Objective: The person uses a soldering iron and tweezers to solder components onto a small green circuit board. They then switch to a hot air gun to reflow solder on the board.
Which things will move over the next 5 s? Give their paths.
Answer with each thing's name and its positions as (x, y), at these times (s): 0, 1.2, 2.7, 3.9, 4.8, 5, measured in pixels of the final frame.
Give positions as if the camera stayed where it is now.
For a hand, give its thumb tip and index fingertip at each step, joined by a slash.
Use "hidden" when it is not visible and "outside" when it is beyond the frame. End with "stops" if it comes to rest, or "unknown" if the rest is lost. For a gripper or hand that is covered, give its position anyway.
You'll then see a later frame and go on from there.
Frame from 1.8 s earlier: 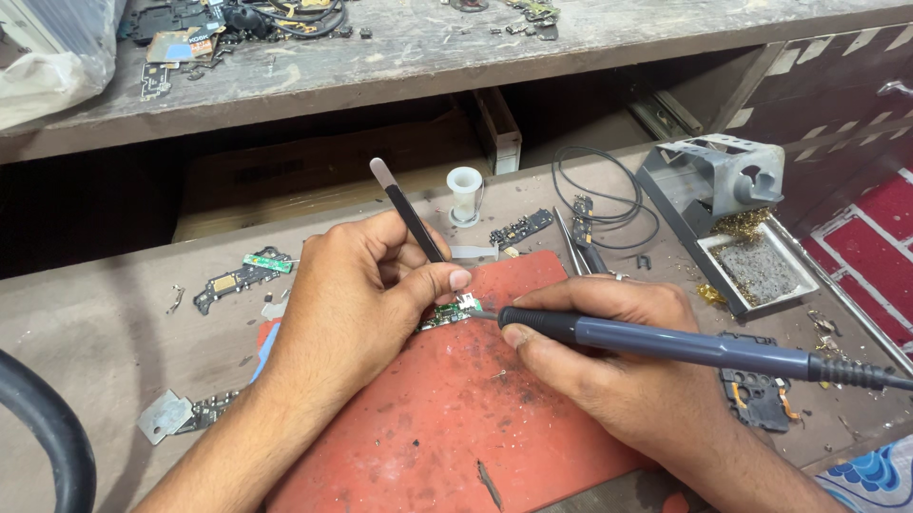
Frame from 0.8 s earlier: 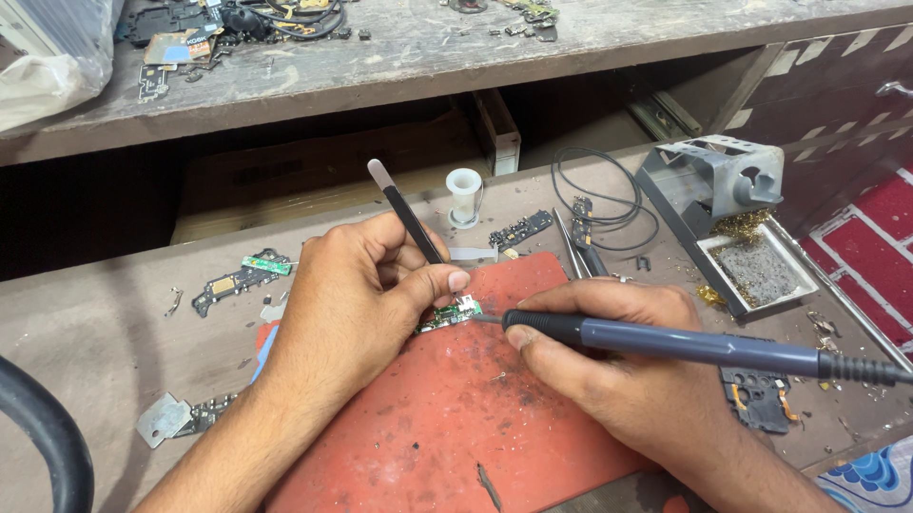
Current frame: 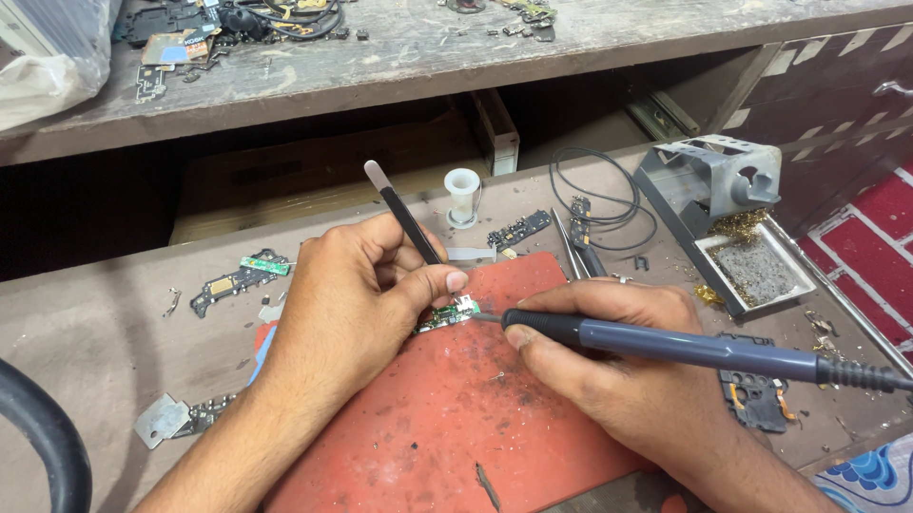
blue-grey soldering iron: (660, 345) (662, 347) (655, 348) (639, 361) stops
right hand: (522, 340)/(524, 317) (521, 343)/(523, 319) (518, 342)/(520, 317) (497, 354)/(496, 319) stops

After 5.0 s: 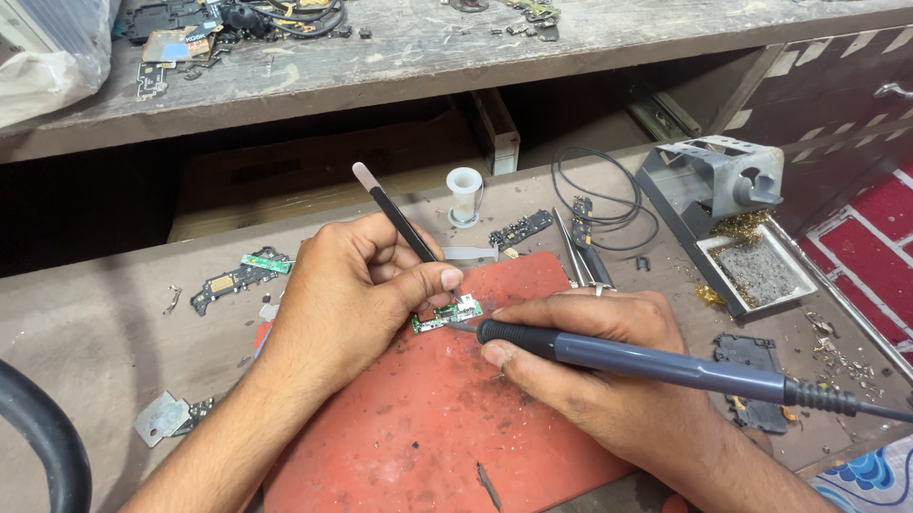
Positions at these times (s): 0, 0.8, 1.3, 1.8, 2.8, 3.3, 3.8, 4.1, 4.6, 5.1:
blue-grey soldering iron: (642, 362) (639, 363) (641, 393) (604, 431) (610, 428) (602, 411) stops
right hand: (497, 353)/(499, 322) (497, 356)/(497, 323) (497, 364)/(505, 328) (487, 386)/(500, 341) (487, 380)/(497, 338) (482, 381)/(490, 331) stops

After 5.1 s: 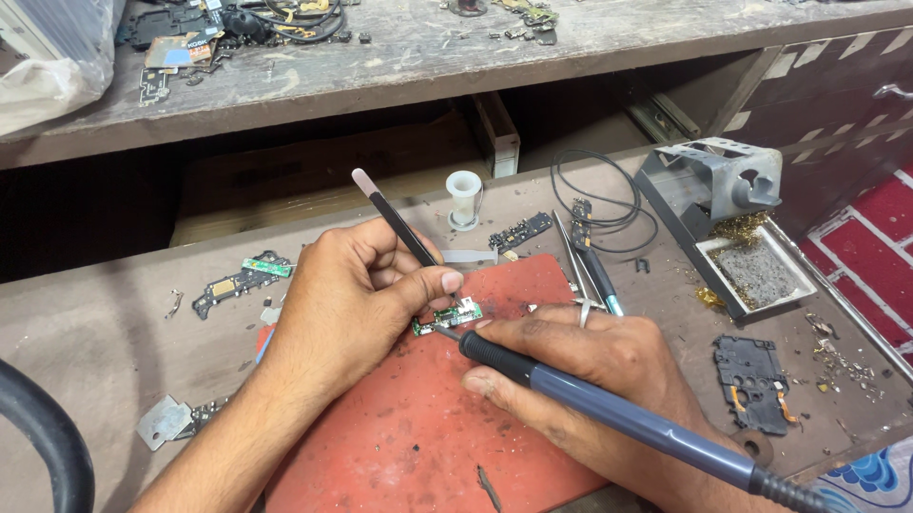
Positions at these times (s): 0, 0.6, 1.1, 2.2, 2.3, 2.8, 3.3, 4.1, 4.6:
black tweezers with silver end: (405, 235) (402, 231) (376, 194) (459, 256) (443, 247) (432, 288) (428, 292) (410, 237) (519, 126)
blue-grey soldering iron: (606, 408) (683, 353) (713, 337) (729, 340) (731, 338) (729, 342) (725, 335) (734, 331) (907, 278)
small green circuit board: (447, 318) (447, 318) (447, 318) hidden hidden (472, 324) (463, 319) (468, 333) (468, 333)
left hand: (453, 277)/(437, 282) (450, 273)/(439, 274) (407, 245)/(401, 234) (451, 281)/(456, 269) (433, 290)/(435, 281) (459, 326)/(441, 298) (458, 342)/(433, 300) (424, 251)/(419, 250) (521, 156)/(519, 174)
right hand: (480, 386)/(484, 333) (539, 315)/(536, 279) (574, 280)/(568, 248) (596, 270)/(583, 241) (604, 265)/(589, 238) (599, 274)/(589, 240) (587, 275)/(580, 256) (600, 272)/(593, 243) (742, 238)/(750, 210)

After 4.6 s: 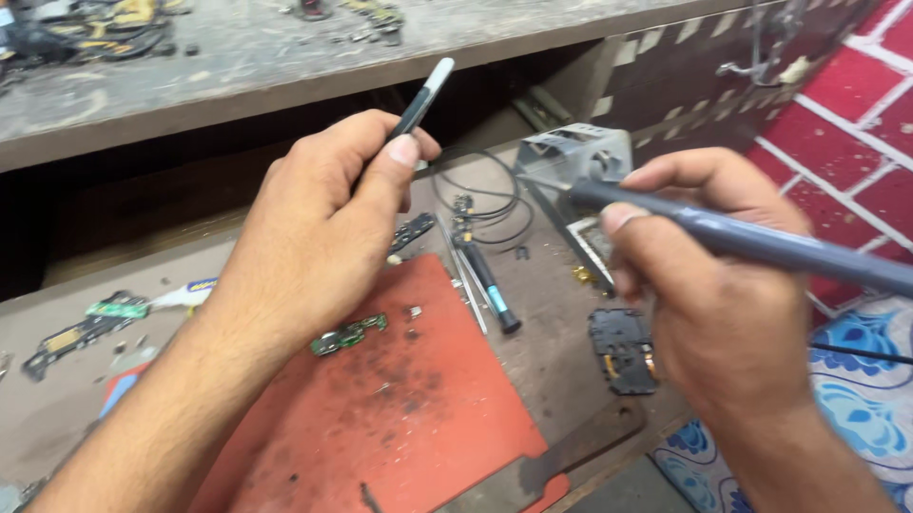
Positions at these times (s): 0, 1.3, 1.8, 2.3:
black tweezers with silver end: (407, 123) (632, 122) (625, 115) (600, 126)
blue-grey soldering iron: (742, 239) (811, 176) (793, 182) (803, 178)
left hand: (409, 152)/(418, 170) (618, 142)/(627, 115) (615, 135)/(621, 112) (600, 151)/(609, 115)
right hand: (621, 214)/(629, 187) (700, 174)/(707, 174) (671, 194)/(713, 153) (646, 196)/(643, 184)

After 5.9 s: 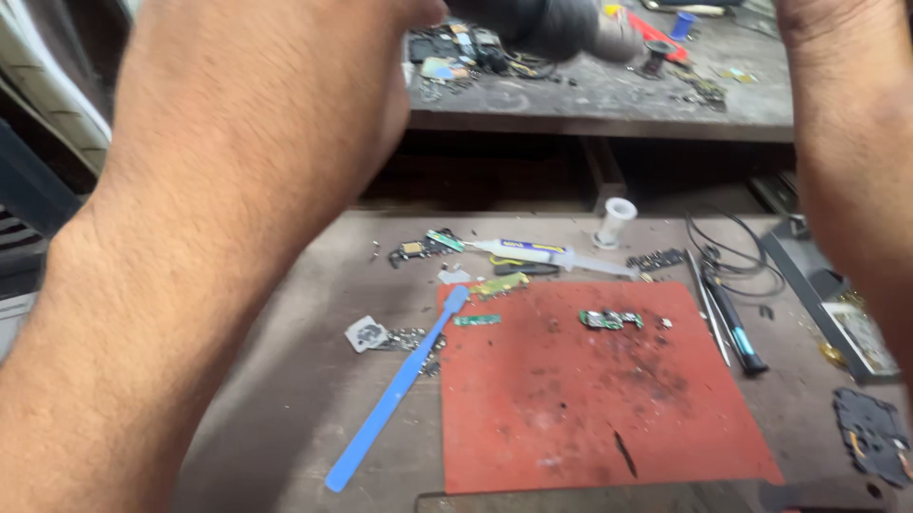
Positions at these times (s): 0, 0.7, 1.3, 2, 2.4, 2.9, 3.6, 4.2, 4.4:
black tweezers with silver end: hidden (592, 181) (506, 196) (542, 314) (548, 324) (530, 323) (603, 235) (580, 247) (563, 267)
small green circuit board: (611, 319) (611, 319) (611, 319) (467, 336) (477, 345) (466, 338) stops
black hot air gun: hidden (503, 187) (395, 167) (334, 204) (336, 205) (337, 213) (315, 211) (321, 214) (316, 218)
right hand: (724, 63)/(747, 52) (505, 233)/(525, 230) (415, 233)/(434, 223) (494, 347)/(485, 317) (506, 354)/(490, 319) (489, 353)/(488, 326) (623, 188)/(566, 231) (554, 264)/(540, 249) (538, 290)/(528, 274)

